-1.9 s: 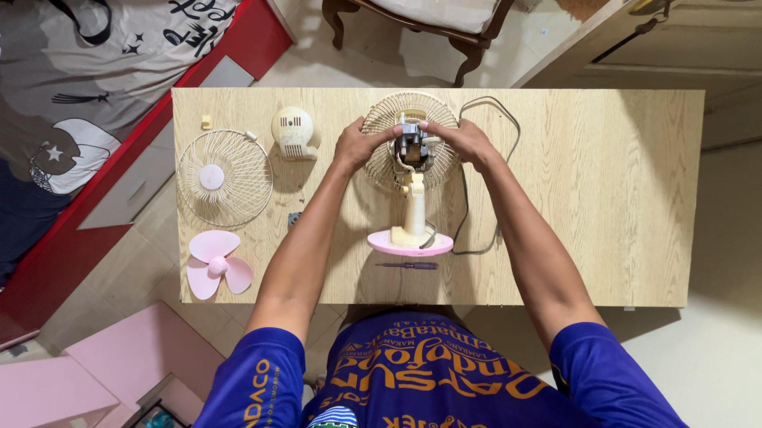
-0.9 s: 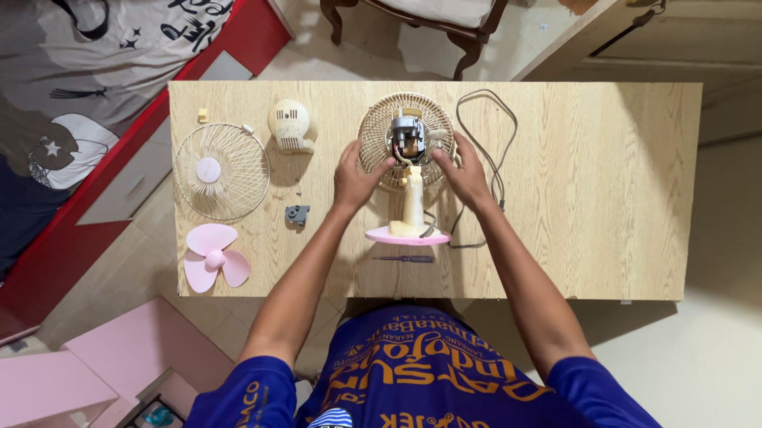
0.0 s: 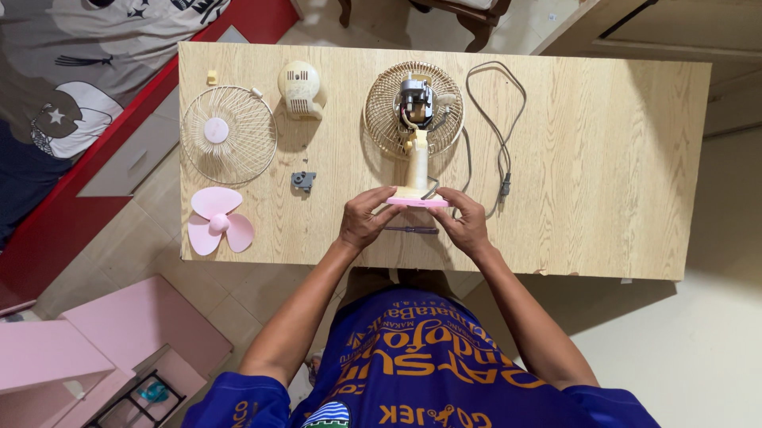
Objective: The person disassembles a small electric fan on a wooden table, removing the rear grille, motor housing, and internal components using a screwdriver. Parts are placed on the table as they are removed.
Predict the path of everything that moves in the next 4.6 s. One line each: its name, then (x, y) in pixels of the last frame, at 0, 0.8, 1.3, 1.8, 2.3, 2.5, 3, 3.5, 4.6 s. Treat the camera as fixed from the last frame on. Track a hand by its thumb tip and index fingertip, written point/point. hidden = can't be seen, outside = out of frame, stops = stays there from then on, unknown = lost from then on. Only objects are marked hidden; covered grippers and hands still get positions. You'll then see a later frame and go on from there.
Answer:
blue-handled screwdriver: (412, 229) (412, 229) (412, 229) (412, 229) (412, 229) (412, 229) (397, 223) (400, 225) (407, 237)
left hand: (402, 208)/(395, 189) (398, 207)/(394, 189) (397, 206)/(394, 191) (397, 205)/(392, 190) (398, 211)/(381, 184) (389, 219)/(379, 197) (392, 245)/(394, 227) (384, 234)/(389, 226) (393, 241)/(393, 232)
right hand: (431, 210)/(437, 190) (433, 204)/(438, 187) (432, 204)/(437, 191) (431, 205)/(436, 192) (432, 205)/(443, 186) (435, 212)/(449, 194) (420, 241)/(421, 229) (419, 235)/(415, 230) (431, 240)/(431, 231)

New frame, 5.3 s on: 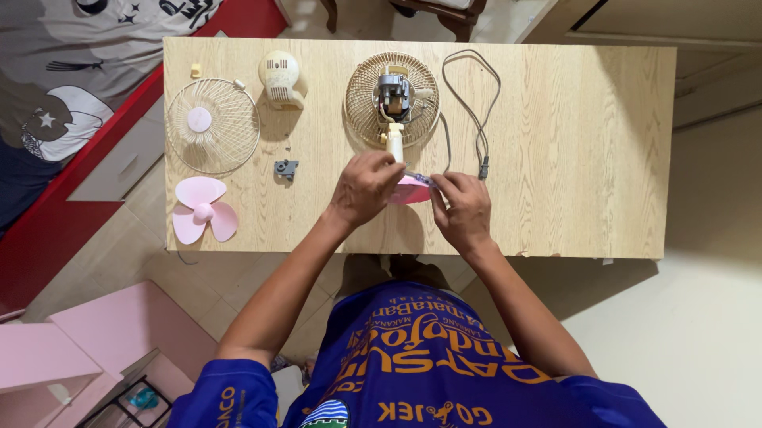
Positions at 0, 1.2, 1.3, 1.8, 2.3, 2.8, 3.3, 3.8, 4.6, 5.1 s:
blue-handled screwdriver: (411, 176) (438, 136) (437, 136) stops
left hand: (401, 175)/(401, 165) (421, 95)/(427, 93) (419, 95)/(429, 87) (410, 102)/(429, 86) stops
right hand: (432, 189)/(434, 176) (436, 160)/(442, 152) (436, 160)/(441, 152) (430, 158)/(436, 151) stops

